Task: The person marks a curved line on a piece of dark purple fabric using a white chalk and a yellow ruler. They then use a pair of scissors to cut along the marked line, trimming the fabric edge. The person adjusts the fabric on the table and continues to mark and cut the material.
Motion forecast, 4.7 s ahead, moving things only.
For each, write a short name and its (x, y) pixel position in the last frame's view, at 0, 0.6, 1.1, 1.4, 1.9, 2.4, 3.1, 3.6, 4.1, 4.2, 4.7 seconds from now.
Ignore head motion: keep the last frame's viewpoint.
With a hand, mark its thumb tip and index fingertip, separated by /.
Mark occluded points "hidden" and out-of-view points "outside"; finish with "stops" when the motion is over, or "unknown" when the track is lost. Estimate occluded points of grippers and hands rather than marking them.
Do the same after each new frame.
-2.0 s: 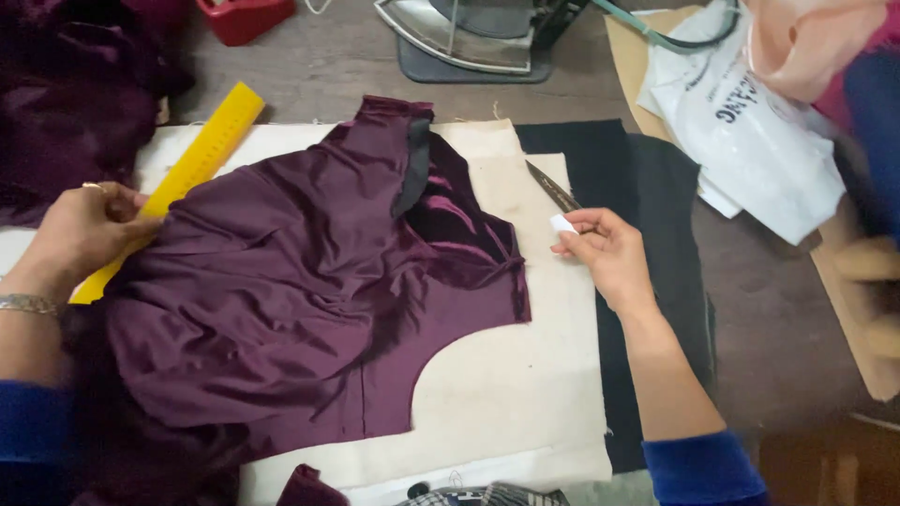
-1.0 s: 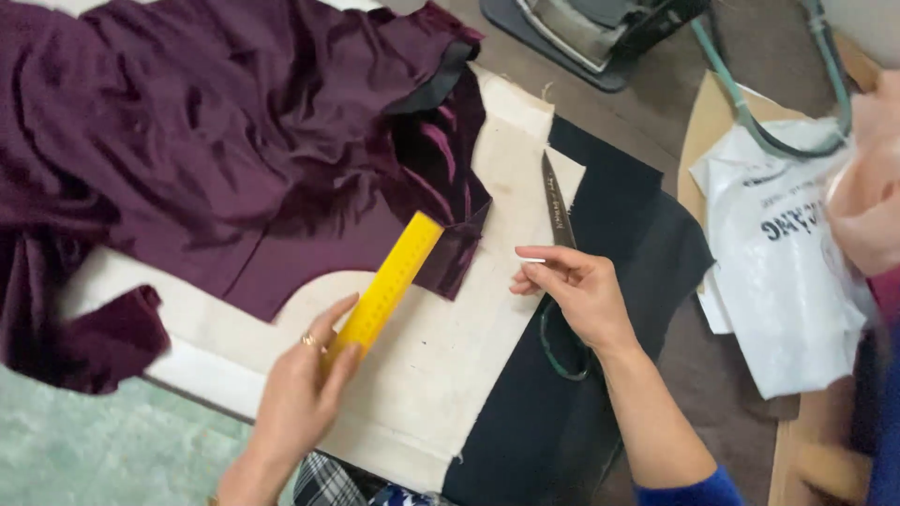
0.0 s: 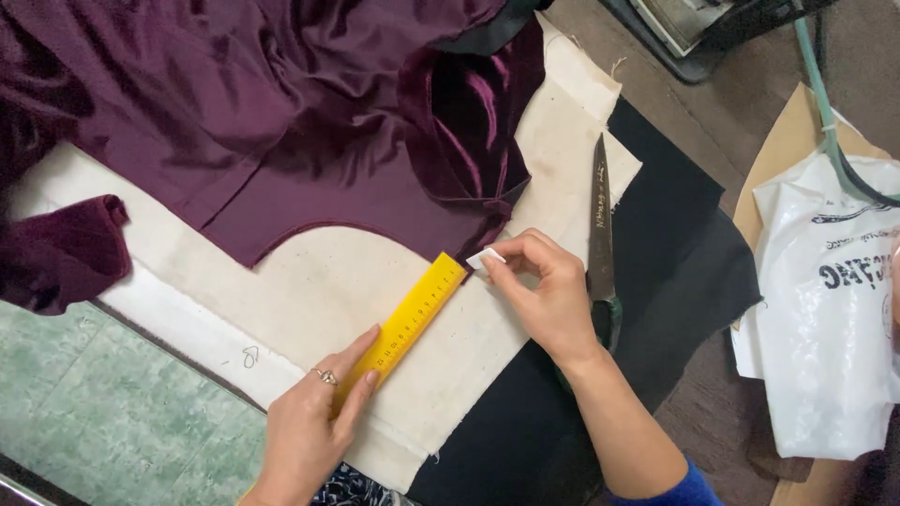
long yellow ruler: (399, 332) (399, 332) (398, 332) (398, 332) (398, 333) (402, 332) (390, 322) (391, 320) (371, 312) (358, 307) (380, 314)
small white tailor's chalk: (484, 259) (480, 260) (479, 263) (478, 263) (477, 264) (486, 273) (474, 249) (467, 250) (475, 255) (479, 247) (455, 238)
left hand: (376, 378)/(373, 327) (373, 377)/(372, 328) (372, 378)/(372, 330) (373, 377)/(372, 329) (375, 377)/(374, 330) (374, 376)/(375, 331) (363, 368)/(364, 323) (364, 366)/(364, 322) (344, 364)/(343, 321) (332, 362)/(331, 320) (354, 361)/(355, 320)
right hand: (486, 259)/(484, 259) (480, 261)/(481, 262) (480, 263)/(482, 266) (479, 264)/(483, 265) (478, 265)/(482, 268) (483, 275)/(489, 283) (476, 250)/(482, 257) (468, 253)/(473, 257) (474, 258)/(481, 265) (478, 246)/(485, 257) (455, 239)/(458, 241)

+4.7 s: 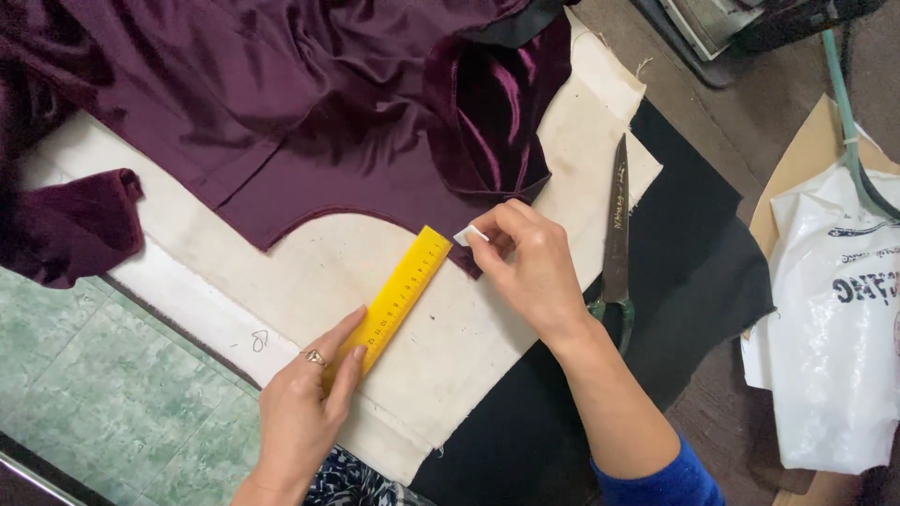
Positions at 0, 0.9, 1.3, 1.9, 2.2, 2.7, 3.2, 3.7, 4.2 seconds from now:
long yellow ruler: (387, 308) (385, 307) (372, 299) (374, 301) (376, 300) (355, 291) (358, 289) (359, 289) (338, 287)
small white tailor's chalk: (468, 235) (459, 236) (460, 222) (444, 220) (433, 218) (433, 205) (419, 203) (411, 202) (418, 186)
left hand: (359, 354)/(361, 313) (357, 355)/(357, 312) (343, 348)/(342, 308) (346, 349)/(345, 308) (347, 347)/(348, 307) (327, 342)/(326, 304) (330, 339)/(328, 302) (332, 340)/(329, 300) (308, 339)/(307, 303)
right hand: (468, 236)/(471, 238) (461, 237)/(464, 244) (461, 221)/(464, 227) (445, 218)/(448, 224) (434, 219)/(442, 229) (436, 205)/(439, 214) (422, 201)/(424, 209) (409, 200)/(415, 207) (422, 186)/(422, 196)

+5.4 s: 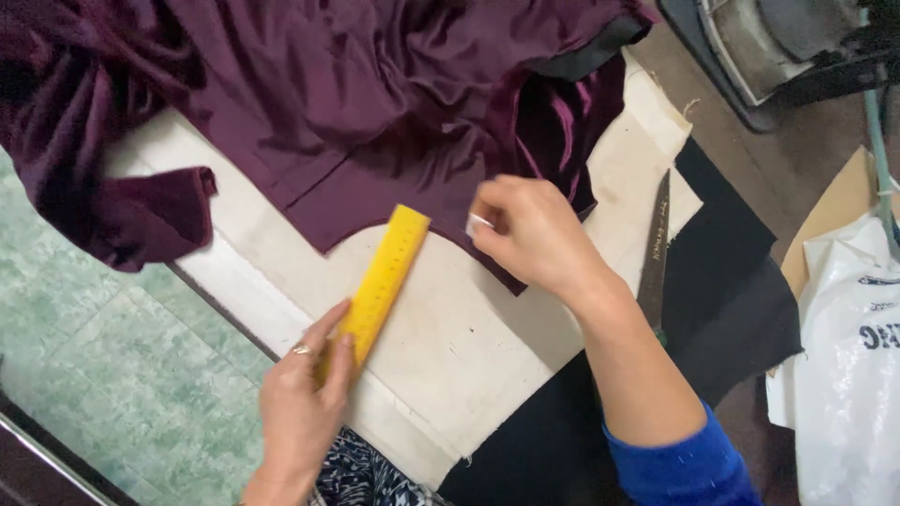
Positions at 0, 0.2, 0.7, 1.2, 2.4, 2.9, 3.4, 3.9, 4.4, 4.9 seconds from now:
long yellow ruler: (375, 292) (286, 272) (241, 13) outside outside stops
small white tailor's chalk: (477, 222) (504, 265) (485, 279) (448, 259) (375, 228) (355, 233) (359, 231) (428, 227) (427, 222) (424, 215)
left hand: (343, 341)/(345, 305) (261, 313)/(260, 271) (289, 34)/outside outside (313, 204)/(329, 204) (282, 210)/(330, 228) (284, 217)/(333, 233) (326, 202)/(357, 210) (441, 193)/(451, 203) (435, 198)/(451, 204)
right hand: (480, 226)/(483, 231) (508, 260)/(513, 273) (489, 282)/(485, 280) (444, 264)/(448, 265) (371, 235)/(364, 237) (353, 240)/(344, 244) (357, 240)/(348, 241) (426, 242)/(419, 239) (430, 233)/(425, 230) (426, 228)/(421, 225)

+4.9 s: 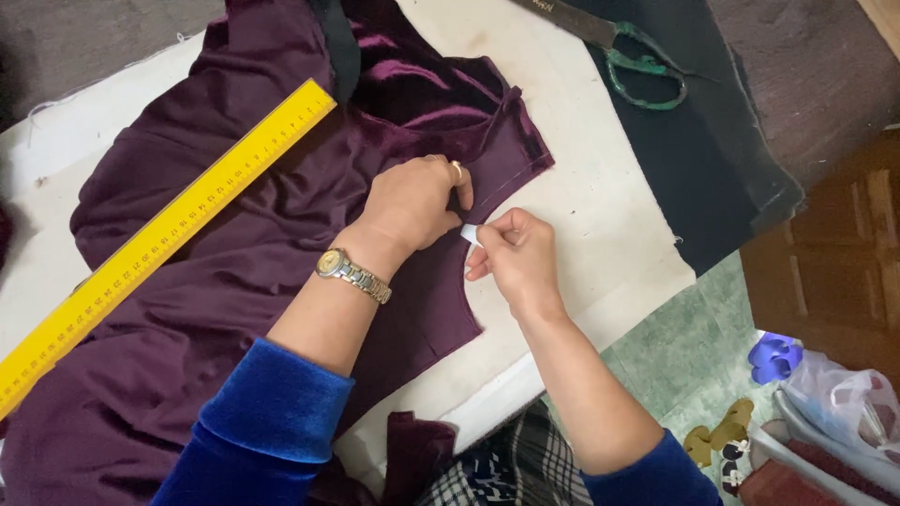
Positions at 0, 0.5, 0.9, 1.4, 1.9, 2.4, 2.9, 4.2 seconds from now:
small white tailor's chalk: (471, 233) (473, 241) (466, 245) (466, 249) (468, 238) (463, 266) (470, 234) (463, 277)
left hand: (453, 219)/(463, 206) (450, 222)/(461, 210) (450, 225)/(461, 208) (445, 237)/(462, 205) (445, 242)/(460, 207) (443, 239)/(460, 211) (441, 244)/(460, 211) (440, 268)/(460, 202)
right hand: (485, 234)/(480, 239) (485, 239)/(480, 246) (480, 245)/(475, 250) (477, 248)/(473, 254) (483, 239)/(479, 243) (474, 262)/(472, 267) (484, 236)/(480, 240) (474, 279)/(474, 282)

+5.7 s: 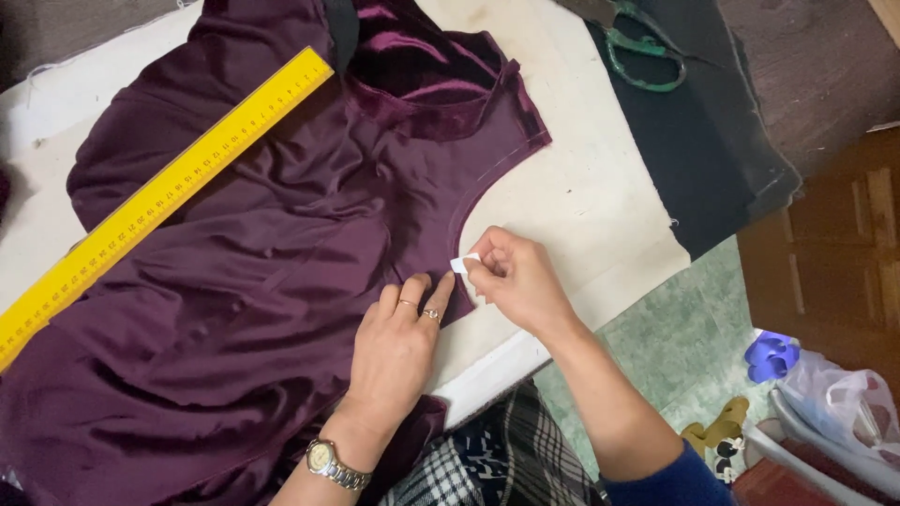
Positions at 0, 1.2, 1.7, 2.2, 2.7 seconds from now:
small white tailor's chalk: (463, 263) (525, 248) (544, 206) (519, 18) outside
left hand: (428, 317)/(448, 273) (424, 319)/(445, 283) (439, 310)/(444, 285) (428, 344)/(439, 299) (431, 357)/(438, 318)
right hand: (468, 264)/(476, 272) (537, 245)/(534, 264) (555, 206)/(558, 216) (533, 14)/(535, 30) (607, 43)/outside

